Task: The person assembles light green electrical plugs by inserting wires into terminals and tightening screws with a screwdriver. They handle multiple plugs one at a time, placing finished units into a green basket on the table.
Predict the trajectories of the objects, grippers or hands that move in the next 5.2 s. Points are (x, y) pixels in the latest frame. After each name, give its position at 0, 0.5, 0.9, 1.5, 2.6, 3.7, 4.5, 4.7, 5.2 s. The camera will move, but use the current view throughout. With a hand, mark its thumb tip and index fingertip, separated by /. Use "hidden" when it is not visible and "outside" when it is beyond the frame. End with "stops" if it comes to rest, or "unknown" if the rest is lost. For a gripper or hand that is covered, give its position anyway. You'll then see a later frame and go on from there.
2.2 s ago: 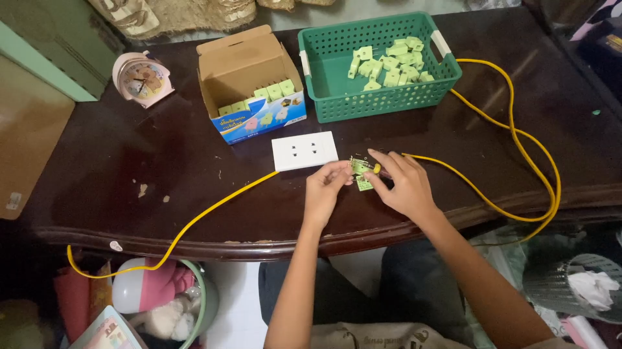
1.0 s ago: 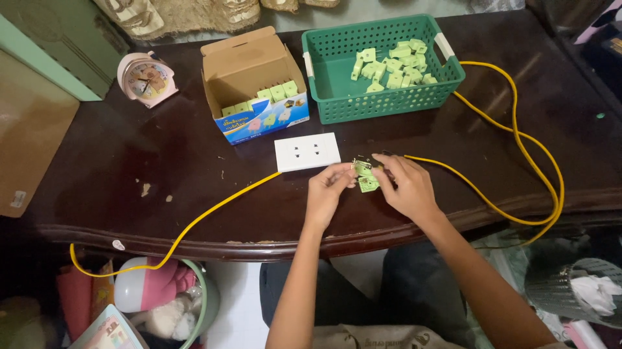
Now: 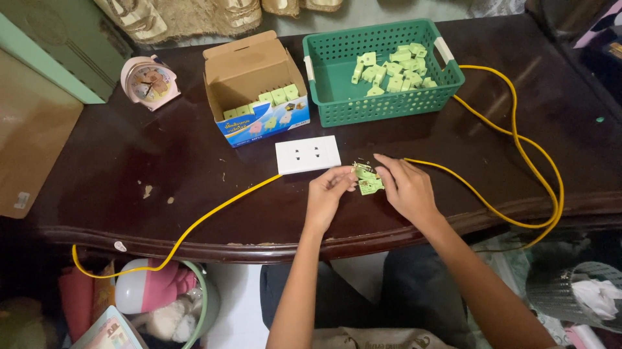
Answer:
yellow and maroon screwdriver: (377, 172) (381, 175) (377, 170) (383, 178) (382, 179) (383, 178) (382, 179) (382, 178) (405, 166)
small metal plug prong: (354, 168) (353, 167) (353, 167) (354, 168) (355, 169) (354, 169) (354, 169) (354, 169) (364, 184)
left hand: (355, 177)/(355, 169) (354, 177)/(355, 168) (353, 176)/(354, 168) (355, 178)/(356, 169) (355, 179)/(357, 169) (354, 179)/(355, 170) (354, 179)/(355, 171) (354, 179)/(355, 169) (362, 191)/(364, 182)
right hand: (380, 170)/(375, 159) (371, 178)/(379, 171) (372, 169)/(373, 162) (374, 179)/(383, 167) (369, 179)/(380, 169) (371, 178)/(379, 174) (370, 179)/(376, 173) (372, 178)/(377, 173) (391, 160)/(403, 161)

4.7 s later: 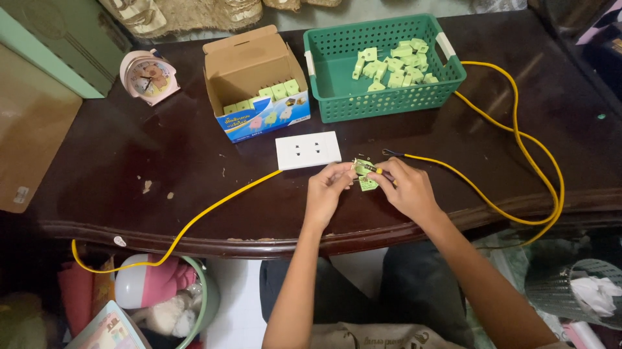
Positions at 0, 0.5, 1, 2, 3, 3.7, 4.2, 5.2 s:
light green plug: (368, 183) (368, 183) (371, 183) (365, 185) (364, 186) (388, 174) (393, 172) (360, 168)
yellow and maroon screwdriver: (382, 173) (405, 161) (404, 161) (417, 164) stops
small metal plug prong: (354, 165) (364, 180) (361, 183) hidden hidden hidden hidden hidden
left hand: (354, 175)/(355, 165) (362, 187)/(364, 178) (352, 194)/(360, 193) (362, 196)/(357, 185) (337, 177)/(342, 167) (365, 178)/(365, 167) (371, 176)/(366, 173) (351, 164)/(349, 162)
right hand: (372, 174)/(377, 169) (391, 157)/(403, 157) (386, 165)/(401, 160) (368, 178)/(370, 167) (363, 195)/(360, 190) (385, 182)/(391, 179) (391, 179)/(397, 172) (369, 168)/(361, 164)

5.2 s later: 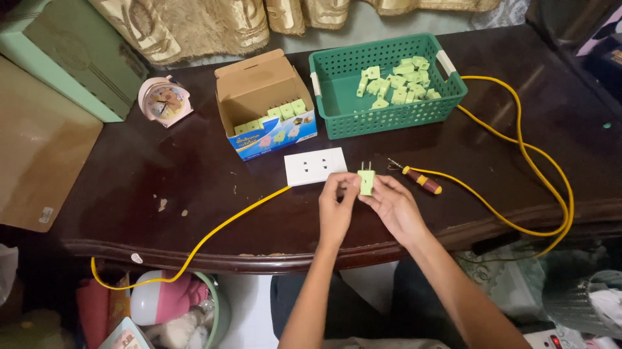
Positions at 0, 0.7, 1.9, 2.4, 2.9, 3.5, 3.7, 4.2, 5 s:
light green plug: (366, 181) (343, 172) (346, 176) (346, 174) (339, 173) (343, 172) (347, 173) stops
yellow and maroon screwdriver: (416, 176) (416, 176) (416, 176) (416, 176) (380, 179) (357, 187) (356, 184) (370, 187) (373, 189)
left hand: (357, 178)/(356, 175) (340, 176)/(341, 168) (340, 175)/(346, 169) (339, 175)/(347, 170) (334, 176)/(340, 170) (339, 178)/(341, 170) (344, 180)/(344, 171) (346, 181)/(346, 172) (349, 183)/(348, 174)
right hand: (375, 181)/(368, 177) (374, 174)/(370, 165) (349, 175)/(350, 176) (372, 169)/(379, 156) (384, 182)/(381, 173) (361, 186)/(363, 184) (364, 181)/(364, 181) (365, 192)/(373, 189) (369, 194)/(377, 189)

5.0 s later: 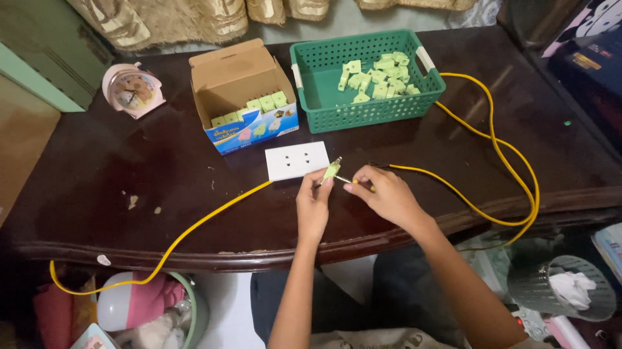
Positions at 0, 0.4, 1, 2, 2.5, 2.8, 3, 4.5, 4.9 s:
yellow and maroon screwdriver: (356, 183) (348, 182) (351, 182) (349, 182) (357, 188) (354, 185) (349, 183) (335, 185) (341, 192)
right hand: (349, 189)/(357, 183) (349, 181)/(351, 176) (347, 184)/(352, 183) (347, 184)/(352, 184) (342, 195)/(354, 176) (347, 188)/(354, 188) (348, 179)/(350, 186) (336, 186)/(347, 195) (342, 178)/(336, 199)

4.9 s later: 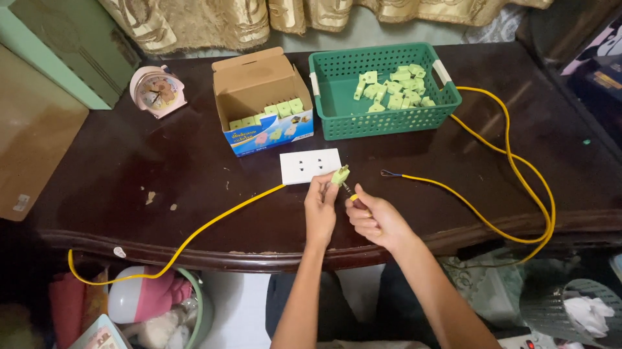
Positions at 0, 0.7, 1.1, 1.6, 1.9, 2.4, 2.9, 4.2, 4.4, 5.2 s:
light green plug: (340, 176) (338, 181) (357, 187) (346, 192) (313, 131) hidden hidden (237, 129) stops
yellow and maroon screwdriver: (355, 198) (373, 188) (374, 179) (364, 185) (367, 183) (370, 182) (370, 184) (374, 184) (375, 185) (379, 182)
left hand: (333, 184)/(337, 174) (327, 186)/(317, 167) (362, 195)/(353, 174) (357, 209)/(347, 185) (325, 148)/(310, 119) (259, 103)/(254, 93) (256, 114)/(258, 113) (349, 100)/(343, 89) (353, 97)/(361, 85) (366, 88)/(362, 72)
right hand: (355, 185)/(348, 205) (359, 184)/(360, 192) (357, 179)/(362, 188) (348, 186)/(352, 195) (353, 183)/(356, 195) (360, 184)/(356, 192) (360, 186)/(356, 193) (364, 186)/(359, 192) (363, 186)/(365, 196) (367, 182)/(366, 190)

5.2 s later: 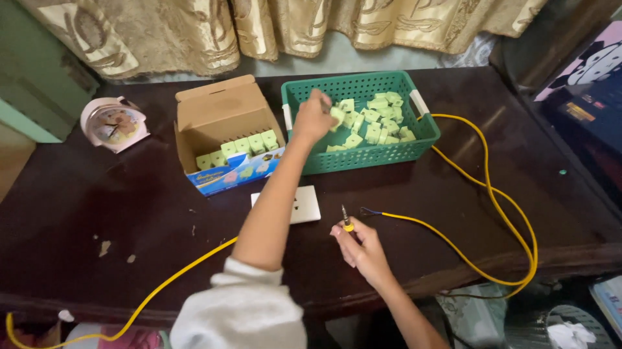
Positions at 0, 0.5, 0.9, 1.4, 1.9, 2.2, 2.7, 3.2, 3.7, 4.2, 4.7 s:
yellow and maroon screwdriver: (349, 227) (355, 239) (366, 225) (353, 228) (337, 229) (337, 229) (334, 230) (333, 235) (336, 229) (333, 235) (333, 237)
light green plug: (336, 117) (314, 206) (322, 247) (331, 246) stops
left hand: (333, 122)/(328, 105) (318, 215)/(303, 176) (330, 258)/(326, 236) stops
right hand: (336, 228)/(335, 236) (356, 231)/(345, 212) (365, 227)/(372, 206) (353, 220)/(355, 211) (340, 227)/(334, 196) (341, 222)/(345, 198) (338, 219)/(335, 212) (336, 229)/(335, 210) (347, 214)/(332, 205) (339, 222)/(328, 217) (331, 227)/(333, 220)

